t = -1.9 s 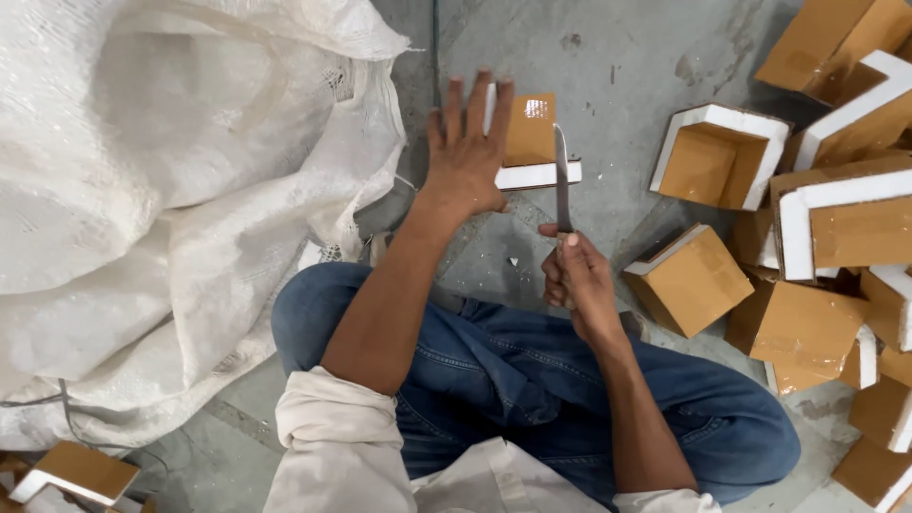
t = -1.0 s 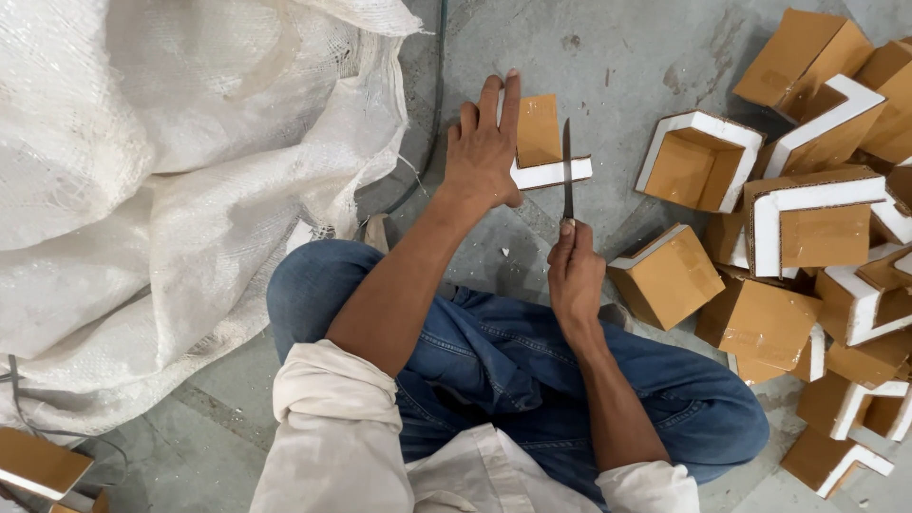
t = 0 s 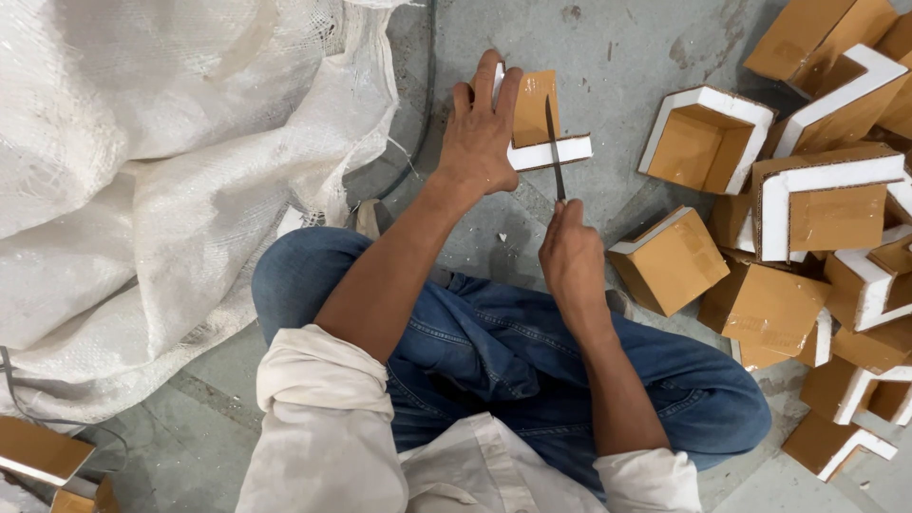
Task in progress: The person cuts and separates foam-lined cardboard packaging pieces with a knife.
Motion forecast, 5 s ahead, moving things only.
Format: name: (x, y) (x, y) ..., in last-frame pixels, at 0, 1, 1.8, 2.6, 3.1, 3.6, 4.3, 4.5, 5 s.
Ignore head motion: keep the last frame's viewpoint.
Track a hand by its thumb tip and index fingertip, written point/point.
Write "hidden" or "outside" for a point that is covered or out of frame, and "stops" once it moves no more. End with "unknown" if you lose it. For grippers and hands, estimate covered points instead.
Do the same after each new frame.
knife: (559, 185) (556, 158) (553, 167) (549, 167) (547, 196) (551, 202) (539, 174) (542, 168) (535, 188)
left hand: (501, 179)/(515, 69) (529, 157)/(515, 130) (529, 156)/(519, 132) (523, 163)/(525, 142) (518, 162)/(522, 141) (509, 152)/(520, 148) (512, 163)/(521, 151) (517, 163)/(526, 149) (511, 158)/(520, 147)
right hand: (555, 208)/(563, 222) (550, 181)/(556, 193) (565, 189)/(538, 218) (553, 173)/(537, 201) (554, 214)/(536, 244) (539, 236)/(552, 232) (525, 199)/(541, 186) (525, 192)/(541, 175) (524, 223)/(531, 220)

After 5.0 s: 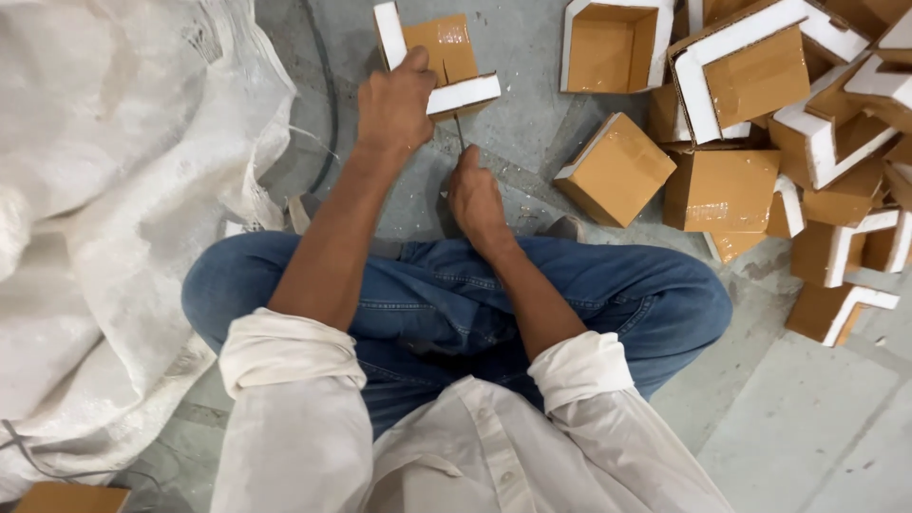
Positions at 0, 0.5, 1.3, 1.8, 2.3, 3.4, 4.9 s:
knife: (460, 138) (455, 129) (550, 146) (473, 116) (463, 120) (456, 115) (444, 98)
foam-lined cardboard corner piece: (435, 64) (435, 68) (449, 87) (440, 98) stops
left hand: (421, 112)/(425, 98) (427, 118)/(429, 99) (437, 174)/(458, 125) (430, 101)/(385, 47) (426, 102)/(397, 48) (427, 101)/(410, 52) (421, 96)/(410, 67)
right hand: (459, 176)/(466, 171) (457, 157)/(461, 150) (543, 169)/(550, 177) (472, 146)/(481, 146) (461, 147)/(472, 147) (455, 144)/(465, 147) (443, 120)/(463, 90)

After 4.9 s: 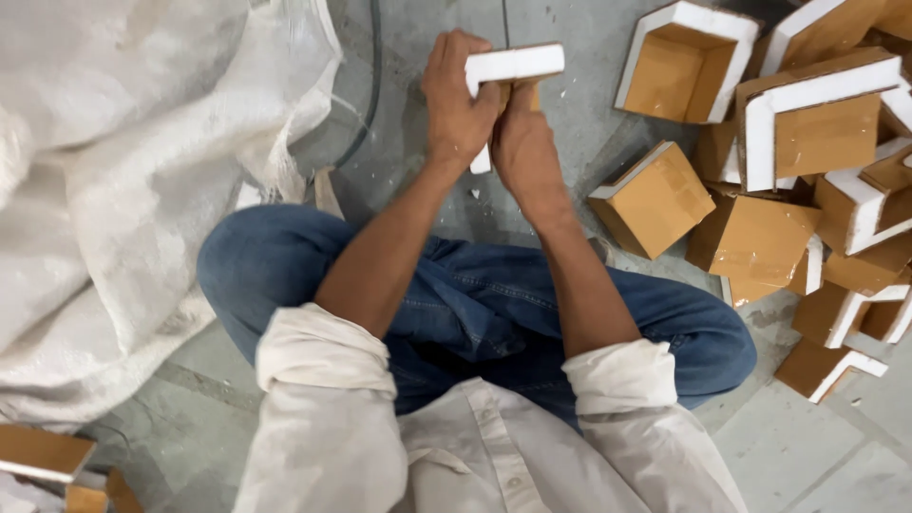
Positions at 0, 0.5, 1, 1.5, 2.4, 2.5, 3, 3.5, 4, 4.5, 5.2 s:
knife: (509, 91) (514, 125) (505, 105) (501, 115) (586, 185) (565, 147) stops
foam-lined cardboard corner piece: (502, 97) (503, 97) (508, 102) (506, 112) (527, 78) (542, 105) (553, 135) (546, 141) (538, 144) (548, 69) (511, 46)
narrow foam-lined cardboard strip: hidden hidden hidden hidden hidden hidden hidden (729, 113) (724, 119) (664, 183) (772, 61)
left hand: (487, 85)/(485, 53) (483, 84)/(486, 50) (487, 84)/(496, 55) (487, 94)/(497, 66) (478, 49)/(474, 3) (500, 69)/(507, 18) (529, 105)/(548, 46) (546, 124)/(551, 74) (540, 126)/(562, 77) (528, 98)/(551, 51) (476, 22)/outside
right hand: (502, 114)/(528, 86) (503, 164)/(519, 151) (496, 128)/(509, 116) (496, 145)/(506, 138) (590, 189)/(615, 169) (595, 180)/(639, 141) (587, 141)/(593, 102) (696, 129)/(690, 83) (676, 143)/(681, 97) (643, 174)/(675, 121) (709, 83)/(721, 64)

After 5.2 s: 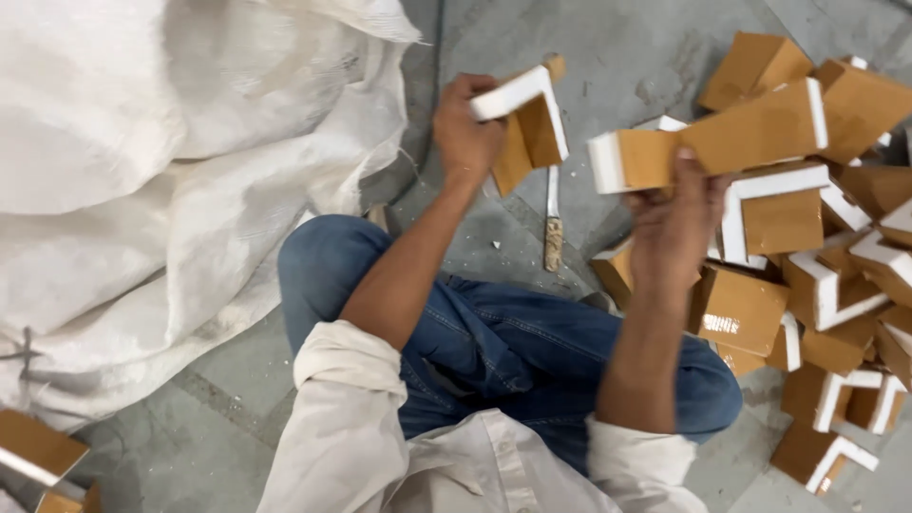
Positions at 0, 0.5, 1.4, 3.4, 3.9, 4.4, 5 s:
knife: (553, 211) (553, 211) (553, 211) hidden hidden (637, 175) (592, 153)
foam-lined cardboard corner piece: (522, 128) (537, 130) outside hidden hidden hidden hidden
foam-lined cardboard corner piece: hidden hidden hidden outside outside (220, 162) (543, 174)
left hand: (496, 110)/(485, 83) (519, 121)/(505, 85) (584, 188)/(583, 149) outside outside (188, 206)/(49, 115) (531, 191)/(505, 119)
right hand: (669, 152)/(678, 142) (579, 184)/(566, 168) outside unknown

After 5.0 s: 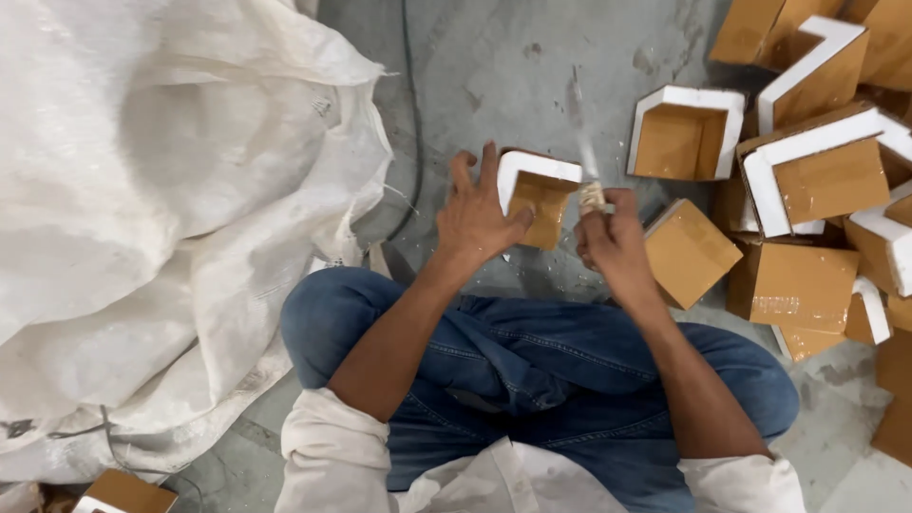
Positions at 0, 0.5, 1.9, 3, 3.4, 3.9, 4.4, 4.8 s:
knife: (587, 164) (581, 192) (532, 205) (532, 217) (531, 205) (518, 189) (521, 202) (510, 196)
foam-lined cardboard corner piece: (536, 195) (526, 210) (522, 204) (520, 206) (519, 203) (516, 207) stops
left hand: (525, 214)/(487, 143) (508, 197)/(487, 174) (504, 200)/(501, 169) (500, 191)/(495, 174) (497, 190)/(499, 171) (495, 193)/(498, 176) stops
right hand: (589, 211)/(597, 202) (579, 220)/(584, 222) (548, 216)/(534, 248) (544, 231)/(537, 257) (538, 218)/(535, 245) (528, 200)/(519, 221) (527, 212)/(521, 230) (511, 219)/(520, 191)

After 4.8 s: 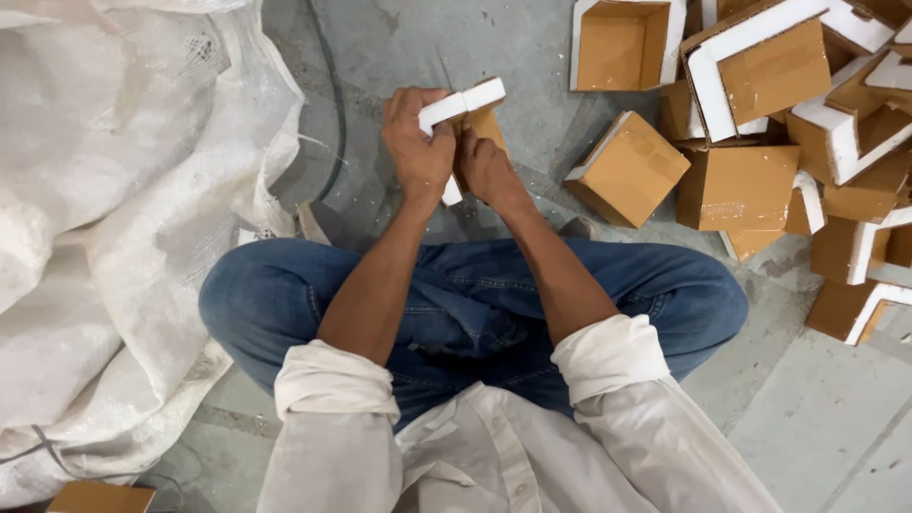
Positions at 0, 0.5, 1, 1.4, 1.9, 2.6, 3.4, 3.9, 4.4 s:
knife: (459, 125) (475, 153) (473, 145) (511, 186) (512, 118) (510, 130) (489, 134) (494, 131) (505, 162)
foam-lined cardboard corner piece: (465, 137) (470, 142) (468, 138) (461, 103) (460, 60) (443, 87) (450, 83) stops
left hand: (435, 123)/(441, 100) (440, 125)/(447, 104) (446, 117)/(448, 102) (424, 48)/(430, 34) (455, 127)/(429, 59) (448, 159)/(451, 105) (448, 155)/(455, 112) (457, 145)/(460, 106) (461, 138)/(456, 97)
right hand: (464, 152)/(468, 119) (478, 173)/(480, 154) (479, 168)/(484, 153) (518, 198)/(518, 246) (520, 131)/(514, 183) (518, 141)/(513, 189) (497, 148)/(495, 190) (502, 143)/(500, 185) (511, 174)/(509, 211)

